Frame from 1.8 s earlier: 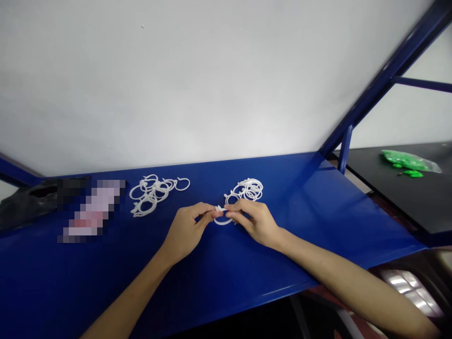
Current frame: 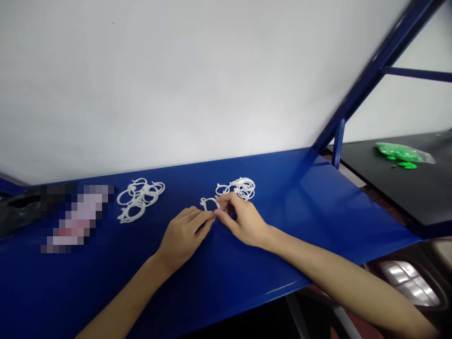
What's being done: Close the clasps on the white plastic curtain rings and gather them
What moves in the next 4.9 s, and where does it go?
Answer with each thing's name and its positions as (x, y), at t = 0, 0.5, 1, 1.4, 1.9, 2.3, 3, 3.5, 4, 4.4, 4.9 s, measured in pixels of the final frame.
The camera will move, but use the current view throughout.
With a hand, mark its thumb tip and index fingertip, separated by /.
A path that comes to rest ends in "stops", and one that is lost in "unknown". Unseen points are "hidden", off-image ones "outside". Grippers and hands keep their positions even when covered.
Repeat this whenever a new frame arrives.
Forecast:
white plastic curtain ring: (210, 206) (213, 213) (211, 219) (212, 221) (224, 202) (223, 202) hidden hidden hidden hidden hidden
white plastic curtain ring: hidden hidden hidden hidden hidden hidden (206, 208) (201, 212) (202, 218) hidden hidden
left hand: (210, 219)/(214, 218) (205, 208)/(204, 204) (206, 210)/(210, 211) (206, 214)/(215, 212) (161, 193)/(156, 186) (155, 196)/(153, 198) (208, 220)/(215, 220) (198, 212)/(207, 210) (199, 214)/(208, 215) (201, 216)/(210, 218) (194, 212)/(205, 213)
right hand: (216, 211)/(216, 203) (216, 214)/(212, 210) (216, 217)/(213, 220) (218, 222)/(211, 223) (231, 190)/(226, 186) (231, 191)/(226, 186) (219, 211)/(219, 210) (220, 210)/(215, 205) (219, 210)/(213, 206) (222, 204)/(217, 201) (225, 200)/(220, 197)

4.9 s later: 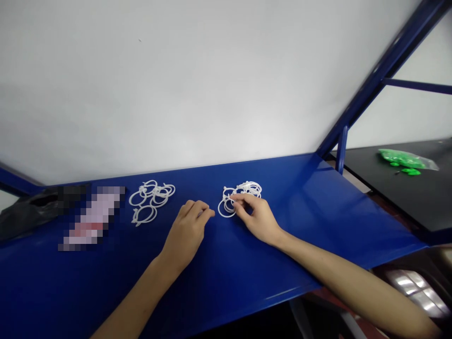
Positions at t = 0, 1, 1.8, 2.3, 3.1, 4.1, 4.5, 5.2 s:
white plastic curtain ring: (227, 208) (222, 224) (233, 202) hidden hidden hidden hidden hidden
white plastic curtain ring: hidden (183, 223) (186, 222) (216, 230) (222, 223) (234, 203) hidden hidden
white plastic curtain ring: hidden hidden hidden hidden hidden hidden (162, 198) (226, 215)
left hand: (205, 214)/(215, 215) (216, 218)/(220, 230) (180, 214)/(184, 204) (210, 220)/(213, 216) (215, 217)/(220, 220) (172, 197)/(164, 195) (169, 197)/(166, 202) (221, 222)/(222, 218)
right hand: (235, 203)/(229, 199) (229, 227)/(224, 229) (241, 192)/(237, 186) (222, 226)/(219, 215) (228, 221)/(224, 226) (239, 196)/(235, 193) (238, 199)/(233, 195) (232, 212)/(230, 206)

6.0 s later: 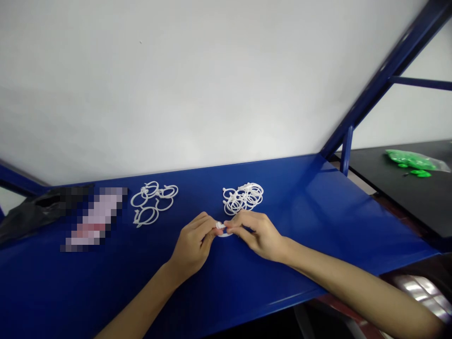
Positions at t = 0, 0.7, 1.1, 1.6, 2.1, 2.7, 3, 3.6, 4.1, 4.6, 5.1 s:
white plastic curtain ring: (224, 230) (236, 209) hidden hidden hidden hidden hidden hidden hidden hidden hidden
white plastic curtain ring: (165, 202) hidden hidden (223, 215) (225, 219) (224, 228) (225, 230) (225, 224) (236, 213) (226, 229) (226, 229)
white plastic curtain ring: hidden hidden hidden (170, 193) (170, 193) (170, 193) (170, 193) (170, 193) (170, 193) (171, 204) (197, 202)
white plastic curtain ring: hidden hidden hidden (167, 195) (167, 195) (167, 195) (167, 195) (167, 195) (167, 194) (167, 194) (191, 194)
left hand: (218, 226)/(218, 238) (199, 204)/(197, 201) (177, 207)/(173, 211) (225, 228)/(227, 228) (218, 216)/(220, 218) (217, 225)/(227, 231) (216, 226)/(229, 223) (221, 223)/(231, 208) (174, 201)/(171, 199) (172, 195)/(167, 197) (192, 198)/(190, 200)
right hand: (231, 230)/(226, 232) (236, 205)/(231, 205) (239, 194)/(238, 190) (226, 220)/(224, 212) (228, 220)/(226, 219) (233, 227)/(227, 234) (234, 229)/(227, 236) (228, 222)/(227, 226) (236, 204)/(233, 200) (232, 213)/(228, 208) (228, 221)/(224, 213)

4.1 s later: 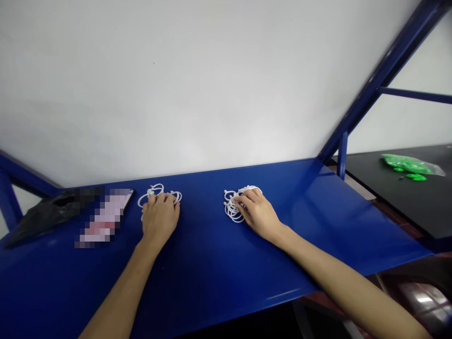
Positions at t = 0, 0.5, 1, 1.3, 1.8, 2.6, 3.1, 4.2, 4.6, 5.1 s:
white plastic curtain ring: (236, 213) (226, 228) stops
white plastic curtain ring: (174, 197) (176, 204) (200, 202) (225, 216) (229, 205) (229, 205) (224, 213) (221, 222) (222, 220) (227, 220)
white plastic curtain ring: (172, 195) (172, 195) (194, 194) (218, 210) (210, 205) (182, 204) stops
left hand: (178, 202)/(174, 201) (176, 196)/(172, 198) (195, 198)/(193, 200) (219, 215)/(219, 220) (207, 204)/(207, 208) (221, 219)/(221, 210) (219, 214)/(223, 211) (220, 217)/(224, 223) (219, 214)/(221, 212) (185, 207)/(184, 206)
right hand: (236, 205)/(233, 201) (232, 213)/(229, 208) (228, 220)/(224, 213) (223, 223)/(221, 215) (235, 211)/(229, 204) (234, 213)/(236, 218) (233, 218)/(234, 222) (229, 226)/(223, 227) (227, 219)/(224, 219) (224, 215)/(226, 216)

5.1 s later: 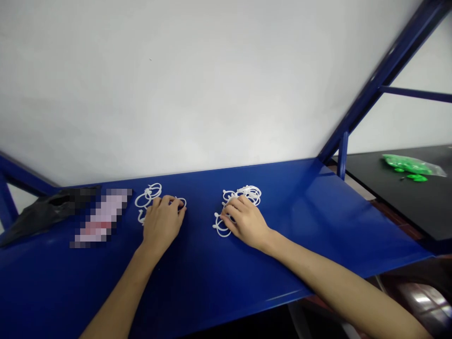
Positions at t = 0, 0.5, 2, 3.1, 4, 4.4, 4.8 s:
white plastic curtain ring: (179, 203) (219, 208) (222, 215) hidden hidden hidden hidden
white plastic curtain ring: (153, 215) (153, 215) (153, 215) (217, 217) (216, 218) (215, 222) (232, 209)
white plastic curtain ring: hidden hidden hidden (151, 193) (151, 193) (151, 193) (159, 197)
left hand: (183, 207)/(182, 205) (213, 216)/(218, 215) (191, 208)/(199, 194) (213, 223)/(216, 227) (218, 216)/(220, 219) (217, 222)/(224, 224) (183, 197)/(177, 189)
right hand: (223, 215)/(224, 216) (227, 213)/(226, 202) (227, 213)/(222, 212) (222, 227)/(214, 216) (225, 223)/(215, 219) (226, 227)/(213, 225) (230, 205)/(229, 204)

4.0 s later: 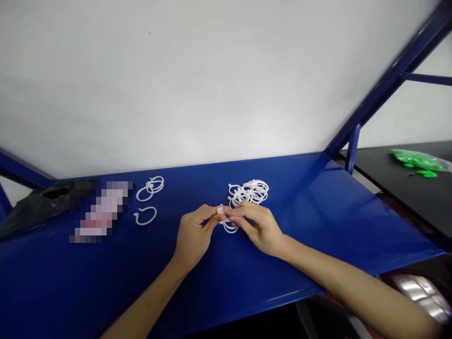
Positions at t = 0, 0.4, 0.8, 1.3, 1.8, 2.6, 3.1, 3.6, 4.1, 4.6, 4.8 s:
white plastic curtain ring: (224, 214) (224, 218) (240, 204) hidden hidden hidden hidden hidden hidden hidden hidden
white plastic curtain ring: (157, 182) (157, 182) (157, 182) (165, 190) (181, 192) (228, 213) (227, 223) (241, 203) hidden hidden hidden
white plastic curtain ring: (155, 186) (155, 186) (163, 191) (173, 196) (181, 201) (180, 200) (180, 200) (183, 200) (185, 200) (226, 215) (224, 211)
left hand: (226, 212)/(228, 214) (225, 218)/(231, 220) (186, 191)/(180, 182) (168, 193)/(169, 189) (184, 196)/(183, 189) (222, 211)/(222, 210) (223, 220)/(228, 229) (200, 201)/(192, 197) (191, 201)/(188, 205) (224, 221)/(223, 218) (219, 211)/(219, 207)
right hand: (234, 219)/(224, 214) (236, 223)/(222, 221) (238, 200)/(236, 199) (237, 202)/(233, 198) (235, 208)/(230, 204) (231, 220)/(232, 218) (236, 228)/(231, 235) (238, 202)/(236, 201) (238, 205)/(234, 200) (234, 216)/(232, 212) (233, 218)/(232, 213)

